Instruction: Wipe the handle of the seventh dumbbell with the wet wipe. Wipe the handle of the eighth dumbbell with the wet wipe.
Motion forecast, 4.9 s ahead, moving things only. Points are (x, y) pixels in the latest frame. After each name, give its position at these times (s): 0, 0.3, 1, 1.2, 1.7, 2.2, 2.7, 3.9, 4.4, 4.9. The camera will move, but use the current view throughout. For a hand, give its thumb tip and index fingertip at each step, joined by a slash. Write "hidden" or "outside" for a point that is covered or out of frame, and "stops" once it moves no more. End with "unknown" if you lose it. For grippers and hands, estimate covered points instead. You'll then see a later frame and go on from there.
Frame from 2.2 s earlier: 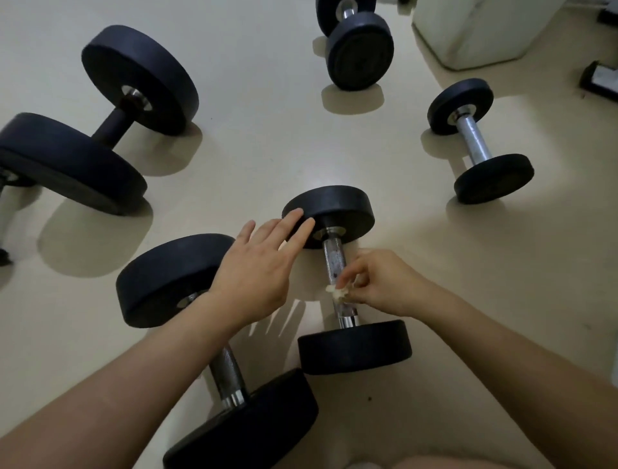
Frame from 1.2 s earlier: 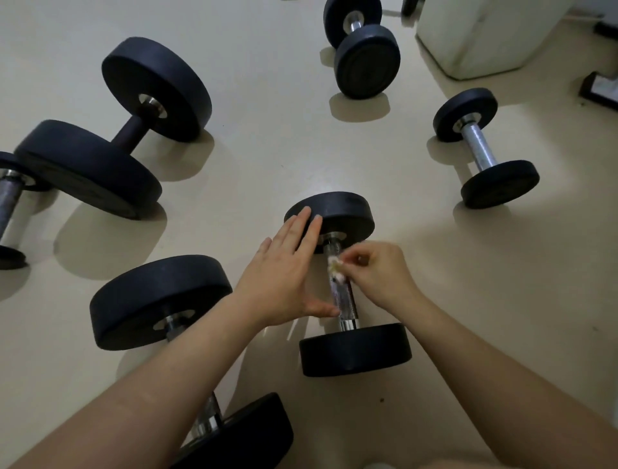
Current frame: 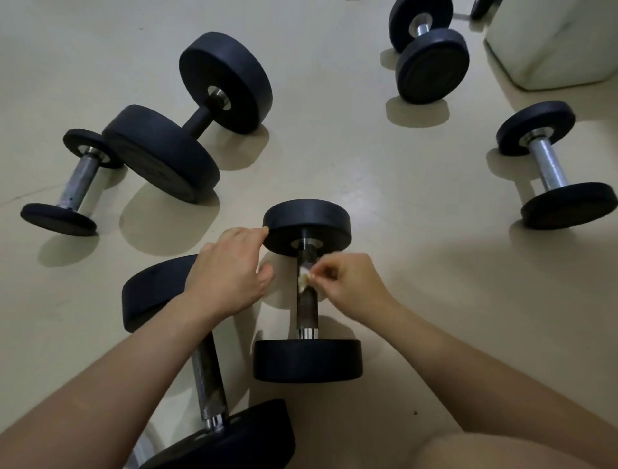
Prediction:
crumpled wet wipe: (304, 280) (290, 292) (400, 155) (425, 147) (567, 137) (581, 158) (525, 154) (505, 185) (483, 168) (466, 205)
medium black dumbbell: (307, 290) (289, 294) (294, 279) stops
small black dumbbell with chrome handle: (548, 164) (548, 164) (548, 164) (548, 164) (548, 164) (554, 159) (526, 180) (509, 176) (493, 188) (471, 185)
left hand: (266, 258)/(266, 224) (285, 237)/(282, 199) (404, 147)/(409, 149) (428, 138)/(424, 129) (517, 165)/(525, 163) (558, 206)/(584, 171) (509, 213)/(538, 190) (513, 231)/(521, 201) (495, 238)/(501, 207) (477, 247)/(492, 209)
right hand: (307, 281)/(309, 282) (293, 291)/(295, 292) (394, 167)/(406, 153) (428, 144)/(439, 140) (567, 121)/(568, 115) (587, 159)/(582, 148) (525, 163)/(523, 158) (508, 179)/(502, 177) (489, 165)/(480, 165) (470, 200)/(465, 198)

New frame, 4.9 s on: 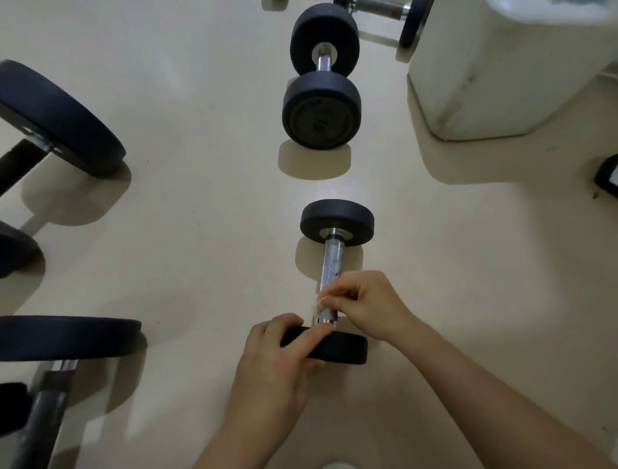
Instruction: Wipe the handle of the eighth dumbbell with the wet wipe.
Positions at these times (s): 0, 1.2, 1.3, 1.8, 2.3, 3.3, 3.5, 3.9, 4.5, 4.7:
crumpled wet wipe: (320, 304) (274, 250) (265, 289) (265, 246) (269, 296) (250, 240) (246, 278) (224, 267) (224, 335) (202, 281)
small black dumbbell with chrome handle: (330, 278) (280, 277) (274, 272) (272, 275) (279, 272) (262, 276) (255, 281) (238, 288) (219, 290) (205, 299)
left hand: (316, 369)/(331, 326) (241, 337)/(258, 317) (233, 341)/(255, 311) (298, 364)/(281, 332) (297, 375)/(288, 328) (278, 353)/(272, 318) (263, 365)/(255, 328) (225, 370)/(236, 327) (214, 367)/(208, 337) (220, 380)/(210, 338)
right hand: (326, 297)/(320, 295) (279, 249)/(276, 246) (268, 283)/(263, 282) (271, 247)/(265, 249) (271, 290)/(267, 290) (260, 240)/(257, 236) (253, 271)/(250, 266) (231, 263)/(231, 266) (233, 321)/(229, 319) (210, 277)/(207, 278)

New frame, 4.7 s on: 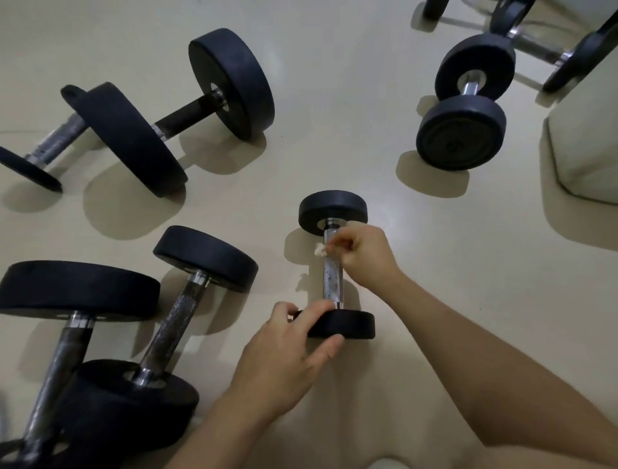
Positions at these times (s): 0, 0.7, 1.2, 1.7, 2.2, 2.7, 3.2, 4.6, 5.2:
crumpled wet wipe: (321, 250) (315, 287) (303, 254) (331, 301) (308, 250) (300, 247) (335, 295) (294, 258) (278, 242)
small black dumbbell with chrome handle: (333, 266) (323, 266) (312, 274) (314, 274) (317, 289) (314, 291) (323, 291) (294, 276) (273, 265)
left hand: (342, 338)/(336, 299) (341, 338)/(347, 303) (318, 344)/(321, 305) (336, 350)/(341, 300) (327, 283)/(322, 268) (302, 257)/(290, 225) (328, 234)/(333, 210) (255, 299)/(267, 291) (243, 288)/(243, 287)
right hand: (328, 250)/(326, 250) (326, 277)/(322, 280) (307, 252)/(309, 252) (332, 301)/(335, 299) (311, 248)/(309, 246) (302, 251)/(304, 255) (335, 296)/(336, 299) (297, 267)/(290, 265) (280, 255)/(277, 249)

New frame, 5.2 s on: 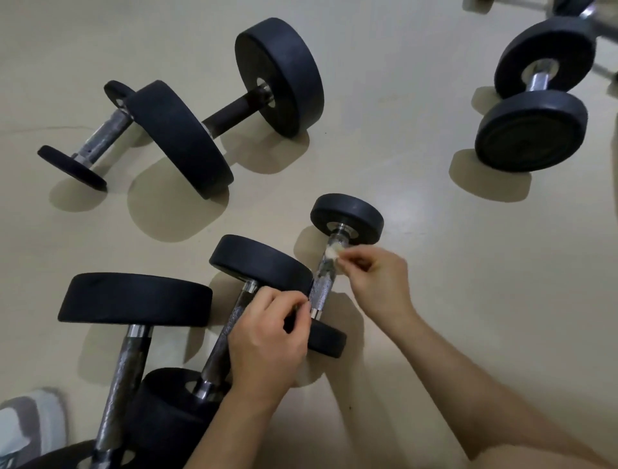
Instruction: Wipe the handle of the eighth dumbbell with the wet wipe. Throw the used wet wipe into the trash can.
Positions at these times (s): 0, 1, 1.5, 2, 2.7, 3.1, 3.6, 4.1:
small black dumbbell with chrome handle: (326, 275) (337, 253) (337, 253) (337, 253) (337, 253) (337, 253) hidden hidden

